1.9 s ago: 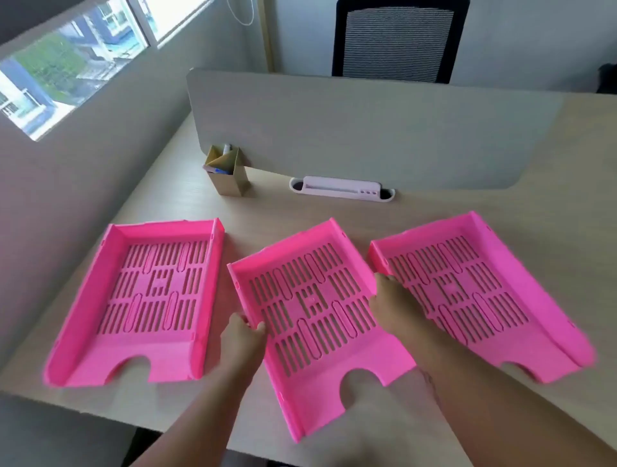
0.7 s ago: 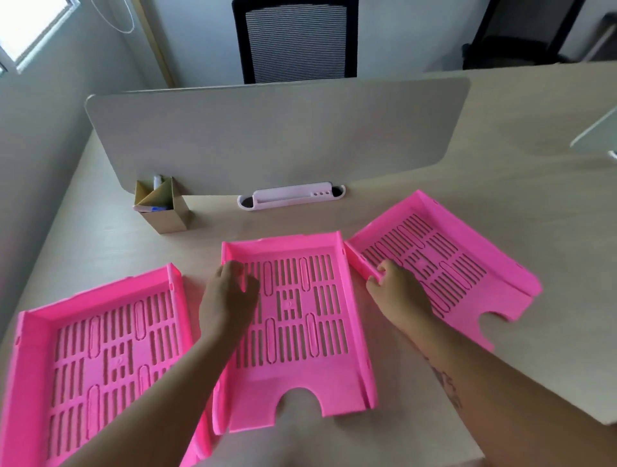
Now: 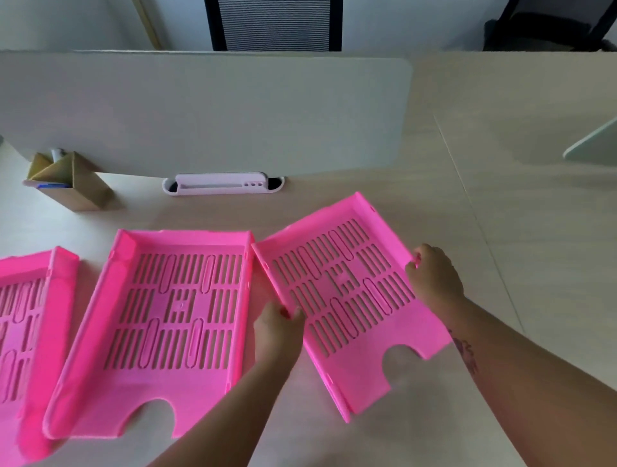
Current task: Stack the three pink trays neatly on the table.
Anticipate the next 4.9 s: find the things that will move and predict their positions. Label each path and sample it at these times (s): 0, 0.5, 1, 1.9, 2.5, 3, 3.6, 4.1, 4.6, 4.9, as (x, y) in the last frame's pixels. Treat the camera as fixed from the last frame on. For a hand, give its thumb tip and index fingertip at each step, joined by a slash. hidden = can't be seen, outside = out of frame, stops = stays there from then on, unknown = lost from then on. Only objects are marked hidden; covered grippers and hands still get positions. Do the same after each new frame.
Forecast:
pink plastic letter tray: (174, 323) (174, 323) (174, 323) (223, 307) (220, 307) (222, 315) stops
pink plastic letter tray: (347, 294) (345, 276) (160, 310) (221, 289) (217, 292) stops
pink plastic letter tray: (14, 347) (14, 347) (14, 347) (14, 347) (14, 347) (14, 347) (40, 344) (33, 306) (186, 234) (233, 260)
left hand: (297, 311)/(295, 313) (263, 269)/(261, 272) (72, 268)/(68, 290) (131, 264)/(132, 289) (122, 288)/(141, 329) outside outside outside outside/(18, 291) (86, 307)/(100, 316)
right hand: (415, 261)/(418, 261) (419, 260)/(426, 269) (238, 304)/(231, 320) (289, 277)/(297, 282) (282, 289)/(282, 303) (156, 267)/(182, 229) (16, 349)/(42, 308) (34, 313)/(44, 264) (227, 253)/(240, 210) (288, 274)/(281, 248)

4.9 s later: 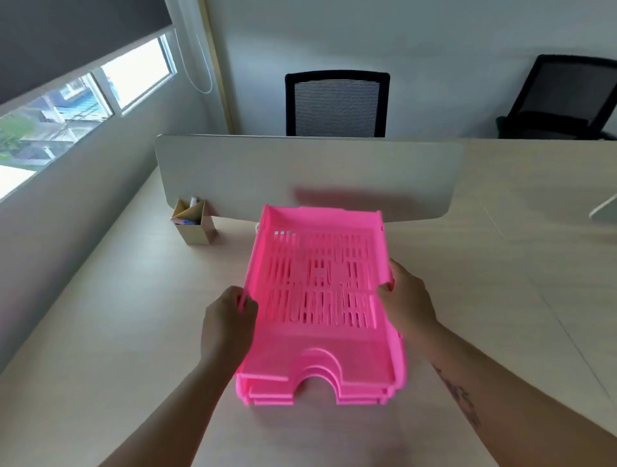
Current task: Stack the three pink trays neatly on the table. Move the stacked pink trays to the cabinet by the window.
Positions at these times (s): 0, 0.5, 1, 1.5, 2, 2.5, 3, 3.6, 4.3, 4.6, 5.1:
pink plastic letter tray: (318, 332) (318, 332) (318, 332) (318, 332) (318, 328) (308, 322) (258, 288) hidden hidden hidden hidden
pink plastic letter tray: (318, 310) (318, 310) (318, 310) (318, 310) (317, 309) (308, 300) (252, 260) hidden hidden hidden hidden
pink plastic letter tray: (319, 286) (315, 289) (316, 290) (316, 293) (315, 293) (305, 281) (246, 235) hidden hidden hidden hidden
left hand: (244, 299)/(251, 307) (242, 301)/(248, 313) (247, 312)/(261, 326) (250, 329)/(259, 328) (252, 365)/(258, 351) (224, 325)/(242, 328) (131, 324)/(159, 315) unknown
right hand: (386, 287)/(377, 269) (381, 285)/(372, 266) (380, 305)/(386, 265) (378, 312)/(390, 272) (376, 365)/(374, 363) (357, 338)/(362, 332) (325, 294)/(327, 281) unknown

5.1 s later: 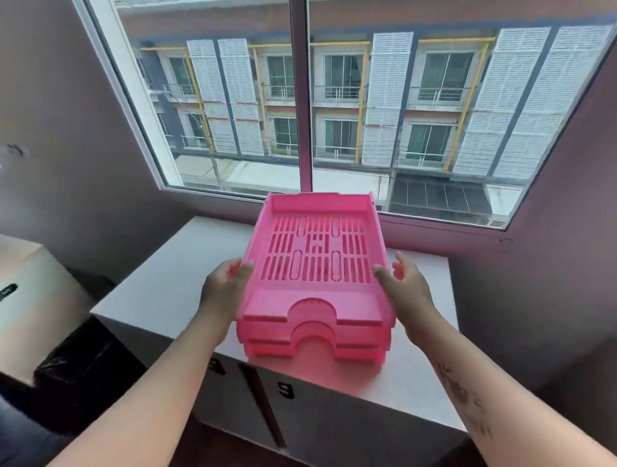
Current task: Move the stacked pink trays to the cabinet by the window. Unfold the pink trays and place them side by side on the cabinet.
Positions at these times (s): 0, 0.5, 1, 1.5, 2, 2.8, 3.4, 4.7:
pink plastic letter tray: (315, 299) (315, 299) (315, 299) (315, 299) (315, 299) (315, 299) (315, 299) (291, 279)
pink plastic letter tray: (315, 277) (315, 277) (315, 277) (315, 277) (315, 277) (287, 267) (407, 285) (402, 309)
pink plastic letter tray: (316, 254) (270, 236) (186, 247) (195, 269) (186, 267) stops
left hand: (250, 260)/(256, 263) (183, 241)/(195, 235) (100, 249)/(110, 243) (115, 272)/(124, 266) (226, 235)/(228, 229) (229, 252)/(226, 256) (347, 259)/(345, 266) (338, 307)/(336, 289)
right hand: (373, 263)/(394, 253) (327, 243)/(317, 249) (209, 254)/(205, 258) (215, 278)/(221, 273) (303, 214)/(298, 217) (342, 271)/(339, 270) (487, 297)/(476, 293) (381, 344)/(389, 317)

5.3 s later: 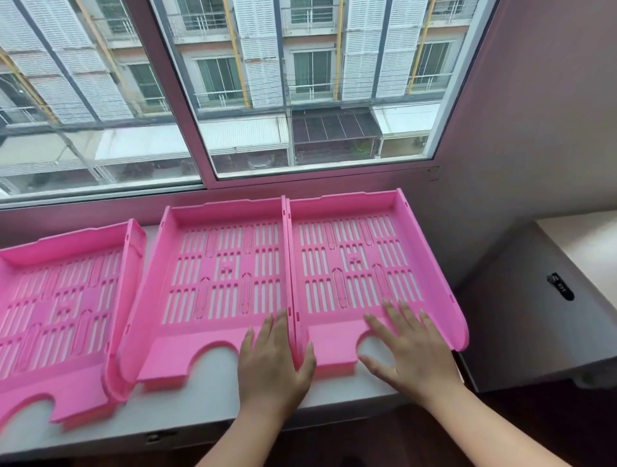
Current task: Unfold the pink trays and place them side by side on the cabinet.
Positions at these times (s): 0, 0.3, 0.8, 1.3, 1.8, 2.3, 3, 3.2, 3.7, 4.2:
pink plastic letter tray: (224, 284) (220, 278) (221, 272) (220, 275) (220, 275) (220, 275) (219, 274) (218, 275) stops
pink plastic letter tray: (357, 272) (352, 264) (350, 257) (345, 256) (345, 256) (345, 256) (345, 260) (345, 258) (343, 259) (339, 258)
pink plastic letter tray: (58, 318) (58, 318) (58, 318) (58, 318) (65, 319) (88, 288) (85, 288) (84, 288) stops
left hand: (309, 345)/(283, 314) (302, 334)/(277, 312) (302, 322)/(276, 297) (252, 323)/(219, 293) (138, 340)/(108, 318) (134, 317)/(120, 291) (132, 333)/(119, 315) (130, 333)/(119, 318) (121, 330)/(111, 310) (121, 328)/(111, 318)
right hand: (363, 351)/(374, 325) (357, 332)/(363, 304) (353, 318)/(353, 286) (306, 318)/(316, 286) (190, 359)/(208, 315) (182, 347)/(204, 311) (274, 307)/(291, 270) (282, 307)/(293, 271) (277, 308)/(288, 273) (274, 308)/(283, 271)

